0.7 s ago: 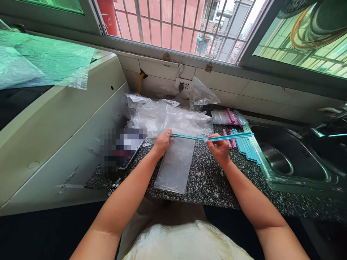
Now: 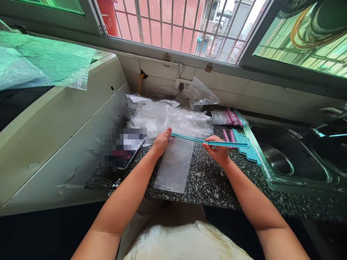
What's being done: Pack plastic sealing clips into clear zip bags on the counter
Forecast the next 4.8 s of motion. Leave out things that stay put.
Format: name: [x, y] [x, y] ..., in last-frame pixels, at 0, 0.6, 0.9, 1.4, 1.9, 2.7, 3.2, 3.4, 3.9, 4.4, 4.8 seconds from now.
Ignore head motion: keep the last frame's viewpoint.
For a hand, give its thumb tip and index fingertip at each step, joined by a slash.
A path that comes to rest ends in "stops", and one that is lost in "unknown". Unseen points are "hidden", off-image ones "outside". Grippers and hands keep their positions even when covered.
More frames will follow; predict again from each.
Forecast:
teal plastic sealing clip: [206, 142] [209, 139] [213, 137] [205, 142] [204, 141] [203, 144] [202, 143] [202, 142] [201, 142] [198, 142] [192, 139]
left hand: [173, 126]/[172, 137] [178, 139]/[174, 141] [181, 141]/[177, 143] [182, 140]/[177, 142] [180, 138]/[176, 140] [179, 139]/[177, 138] [179, 139]/[176, 138] [179, 139]/[176, 138] [181, 139]/[177, 139] stops
right hand: [204, 143]/[205, 144] [207, 141]/[208, 141] [211, 137]/[212, 138] [204, 143]/[204, 142] [204, 143]/[205, 143] [202, 145]/[203, 144] [203, 145]/[202, 143] [204, 145]/[203, 141] [203, 145]/[202, 142] stops

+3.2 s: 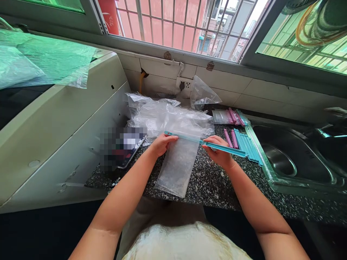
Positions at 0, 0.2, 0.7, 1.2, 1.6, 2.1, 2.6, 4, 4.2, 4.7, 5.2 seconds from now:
teal plastic sealing clip: [203, 143] [202, 142] [201, 142] [198, 141] [193, 138] [187, 137] [185, 137] [184, 138] [184, 138] [183, 140] [184, 142]
clear plastic bag: [178, 164] [179, 164] [179, 164] [179, 165] [180, 165] [179, 165] [179, 165] [180, 167] [180, 167] [178, 168] [175, 170]
right hand: [203, 145]/[202, 142] [205, 145]/[203, 141] [204, 145]/[202, 142] [205, 145]/[205, 144] [203, 146]/[203, 144] [204, 145]/[200, 140] [202, 145]/[197, 139] [199, 146]/[194, 141] [200, 146]/[195, 141] [199, 147]/[193, 143] [195, 150]/[196, 145]

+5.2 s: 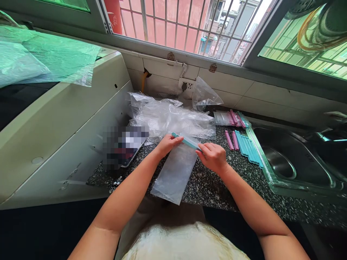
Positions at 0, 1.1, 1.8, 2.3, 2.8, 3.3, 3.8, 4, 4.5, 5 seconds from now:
teal plastic sealing clip: [187, 142] [193, 154] [192, 154] [193, 154] [193, 154] [192, 150] [196, 144] [198, 144] [199, 147] [204, 140]
clear plastic bag: [176, 170] [174, 179] [174, 179] [175, 178] [175, 178] [177, 174] [182, 168] [184, 168] [187, 171] [192, 162]
left hand: [186, 138]/[182, 143] [192, 148]/[184, 151] [191, 147]/[186, 149] [192, 146]/[185, 149] [192, 145]/[186, 149] [190, 142]/[184, 146] [192, 146]/[186, 150] [193, 146]/[186, 150] [193, 149]/[186, 152] [192, 151]/[190, 155]
right hand: [197, 150]/[197, 145] [192, 156]/[198, 159] [192, 154]/[196, 157] [192, 154]/[198, 158] [192, 153]/[197, 157] [194, 152]/[199, 156] [199, 148]/[203, 152] [200, 148]/[203, 151] [201, 150]/[205, 152] [208, 144]/[211, 147]

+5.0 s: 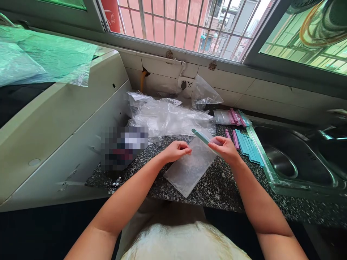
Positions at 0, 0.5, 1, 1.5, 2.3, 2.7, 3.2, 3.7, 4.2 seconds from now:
teal plastic sealing clip: [204, 140] [204, 140] [207, 137] [209, 137] [215, 133] [216, 133] [216, 133] [225, 129] [225, 129]
clear plastic bag: [191, 162] [191, 163] [193, 158] [195, 157] [201, 152] [201, 152] [201, 151] [207, 147] [207, 146]
left hand: [192, 150]/[189, 155] [192, 151]/[188, 154] [193, 151]/[188, 156] [193, 151]/[188, 156] [194, 151]/[188, 155] [193, 152]/[187, 155] [192, 151]/[186, 155] [193, 149]/[182, 153] [192, 150]/[179, 152]
right hand: [207, 143]/[210, 147] [207, 143]/[210, 147] [210, 141]/[212, 144] [212, 140]/[214, 143] [217, 137]/[219, 140] [217, 137]/[219, 140] [218, 137]/[220, 140] [227, 133]/[228, 137] [227, 133]/[228, 136]

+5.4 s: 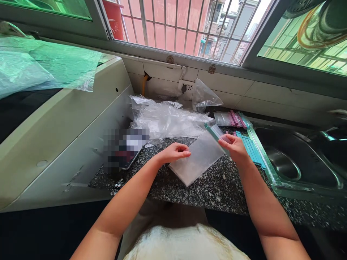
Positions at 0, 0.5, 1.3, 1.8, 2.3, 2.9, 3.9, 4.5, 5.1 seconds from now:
teal plastic sealing clip: [215, 137] [209, 139] [201, 144] [200, 144] [196, 149] [192, 150] [190, 139] [187, 135] [186, 134]
clear plastic bag: [198, 155] [194, 161] [189, 169] [189, 170] [185, 176] [186, 180] [189, 163] [189, 156] [189, 155]
left hand: [191, 154]/[185, 157] [193, 154]/[186, 158] [192, 153]/[187, 156] [193, 153]/[185, 156] [193, 152]/[189, 154] [191, 147]/[186, 149] [183, 135]/[179, 140] [178, 131]/[176, 135] [178, 131]/[174, 136]
right hand: [217, 140]/[219, 144] [212, 143]/[214, 146] [204, 148]/[207, 151] [204, 148]/[207, 151] [198, 151]/[203, 154] [198, 153]/[201, 155] [198, 147]/[197, 149] [196, 148]/[196, 153] [196, 148]/[197, 154]

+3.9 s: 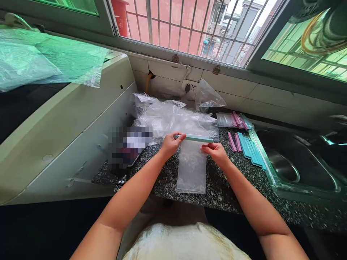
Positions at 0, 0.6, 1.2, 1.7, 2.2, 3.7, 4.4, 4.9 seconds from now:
teal plastic sealing clip: [194, 139] [191, 134] [190, 133] [186, 129] [183, 127] [175, 121] [173, 120] [186, 129]
clear plastic bag: [192, 162] [192, 156] [192, 154] [190, 150] [189, 148] [184, 141] [183, 139] [190, 150]
left hand: [187, 134]/[183, 139] [183, 130]/[179, 134] [182, 130]/[178, 134] [177, 127]/[173, 131] [174, 125]/[171, 129] [165, 121]/[162, 126] [163, 119]/[160, 125] [177, 126]/[173, 131]

